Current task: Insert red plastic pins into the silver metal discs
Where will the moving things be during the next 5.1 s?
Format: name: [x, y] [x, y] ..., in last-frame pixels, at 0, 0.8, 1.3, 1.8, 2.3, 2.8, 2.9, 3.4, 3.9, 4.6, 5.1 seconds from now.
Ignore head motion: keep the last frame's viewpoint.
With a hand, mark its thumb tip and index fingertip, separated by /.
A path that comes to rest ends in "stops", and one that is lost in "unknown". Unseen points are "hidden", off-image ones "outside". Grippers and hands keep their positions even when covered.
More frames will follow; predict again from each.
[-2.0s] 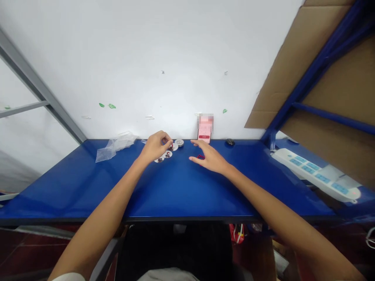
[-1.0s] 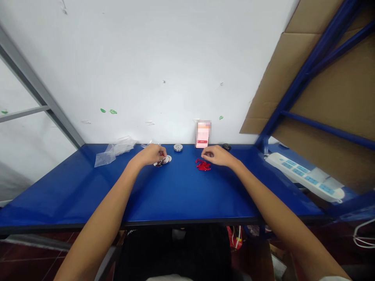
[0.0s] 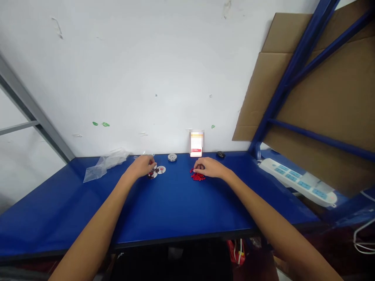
small clear plastic bag: [138, 157] [138, 157] [148, 158] [142, 159] [139, 159] stops
red plastic pin: hidden hidden [194, 165] [193, 167] [193, 168] [192, 167] [192, 168] [186, 168] [183, 166] [182, 171] [179, 166]
left hand: [155, 164]/[154, 166] [156, 160]/[156, 162] [149, 158]/[148, 161] [141, 162]/[143, 161] [135, 162]/[139, 160] [153, 155]/[153, 155] [168, 159]/[169, 158] [185, 168]/[186, 168] [183, 163]/[183, 163] [184, 173]/[183, 171] [182, 177]/[184, 177]
right hand: [194, 171]/[195, 171] [196, 169]/[195, 170] [198, 164]/[194, 165] [199, 164]/[194, 166] [199, 164]/[194, 167] [196, 165]/[191, 164] [194, 166]/[190, 162] [188, 168]/[186, 161] [189, 164]/[189, 163] [180, 160]/[176, 159] [175, 159]/[173, 160]

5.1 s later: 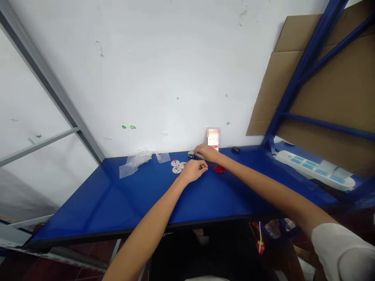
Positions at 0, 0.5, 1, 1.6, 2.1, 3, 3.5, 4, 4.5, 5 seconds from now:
silver metal disc: [192, 153] [209, 156] [209, 158] [208, 159] [207, 159] [207, 159] [206, 159] [206, 159] [207, 157] [210, 162]
left hand: [206, 169]/[208, 170] [201, 155]/[203, 155] [206, 156]/[206, 155] [206, 159]/[207, 159] [207, 161]/[207, 161] [205, 161]/[206, 161] [207, 160]/[205, 161] [209, 159]/[207, 161] [210, 160]/[207, 161] [205, 157]/[206, 158]
right hand: [196, 155]/[194, 155] [214, 158]/[211, 157] [214, 159]/[211, 158] [212, 161]/[208, 159] [212, 161]/[208, 160] [211, 162]/[206, 161] [210, 163]/[205, 155] [211, 161]/[207, 158] [212, 161]/[210, 159] [213, 159]/[211, 160]

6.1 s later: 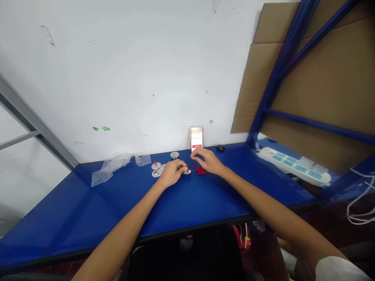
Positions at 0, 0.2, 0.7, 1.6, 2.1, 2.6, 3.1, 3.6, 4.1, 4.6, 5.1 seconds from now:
red plastic pin: [186, 169] [186, 168] [158, 161] [157, 164] hidden hidden hidden hidden hidden hidden hidden
silver metal disc: [186, 171] [187, 170] [159, 162] [157, 166] stops
red plastic pin: hidden hidden hidden hidden hidden [196, 166] [190, 162] [188, 165] [165, 152] [167, 153] [178, 159]
silver metal disc: [175, 155] [175, 155] [175, 155] [175, 155] [175, 155] [175, 155] [175, 155] [175, 155] [175, 155] [176, 153] [187, 158]
left hand: [187, 167]/[187, 170] [186, 167]/[187, 169] [158, 160]/[159, 161] [159, 161]/[157, 164] [158, 156]/[157, 160] [174, 156]/[172, 162] [186, 165]/[188, 158] [187, 165]/[188, 166] [164, 153]/[165, 153] [167, 154]/[168, 154] [179, 158]/[180, 158]
right hand: [194, 158]/[192, 159] [198, 155]/[195, 156] [198, 158]/[195, 159] [198, 159]/[195, 160] [200, 162]/[195, 162] [197, 164]/[196, 166] [190, 162]/[191, 162] [188, 163]/[189, 162] [182, 161]/[177, 157] [178, 154]/[177, 155] [190, 158]/[190, 159]

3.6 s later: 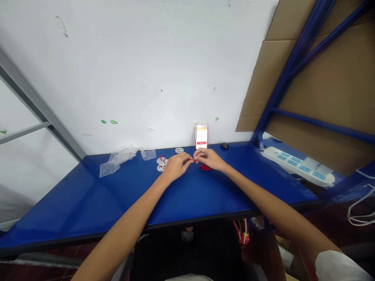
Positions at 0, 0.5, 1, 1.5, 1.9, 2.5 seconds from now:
red plastic pin: [193, 160] [171, 147] [173, 148] [183, 154] [190, 158] [190, 160]
silver metal disc: [179, 150] [179, 150] [181, 148] [192, 153] [193, 157] [192, 160]
left hand: [192, 161]/[193, 162] [170, 148]/[171, 148] [173, 149]/[174, 149] [184, 153]/[186, 153] [191, 159]/[192, 159] [195, 161]/[195, 164]
right hand: [194, 159]/[194, 158] [187, 157]/[182, 153] [183, 150]/[181, 150] [196, 153]/[195, 154] [196, 156]/[194, 157] [194, 158]/[194, 158]

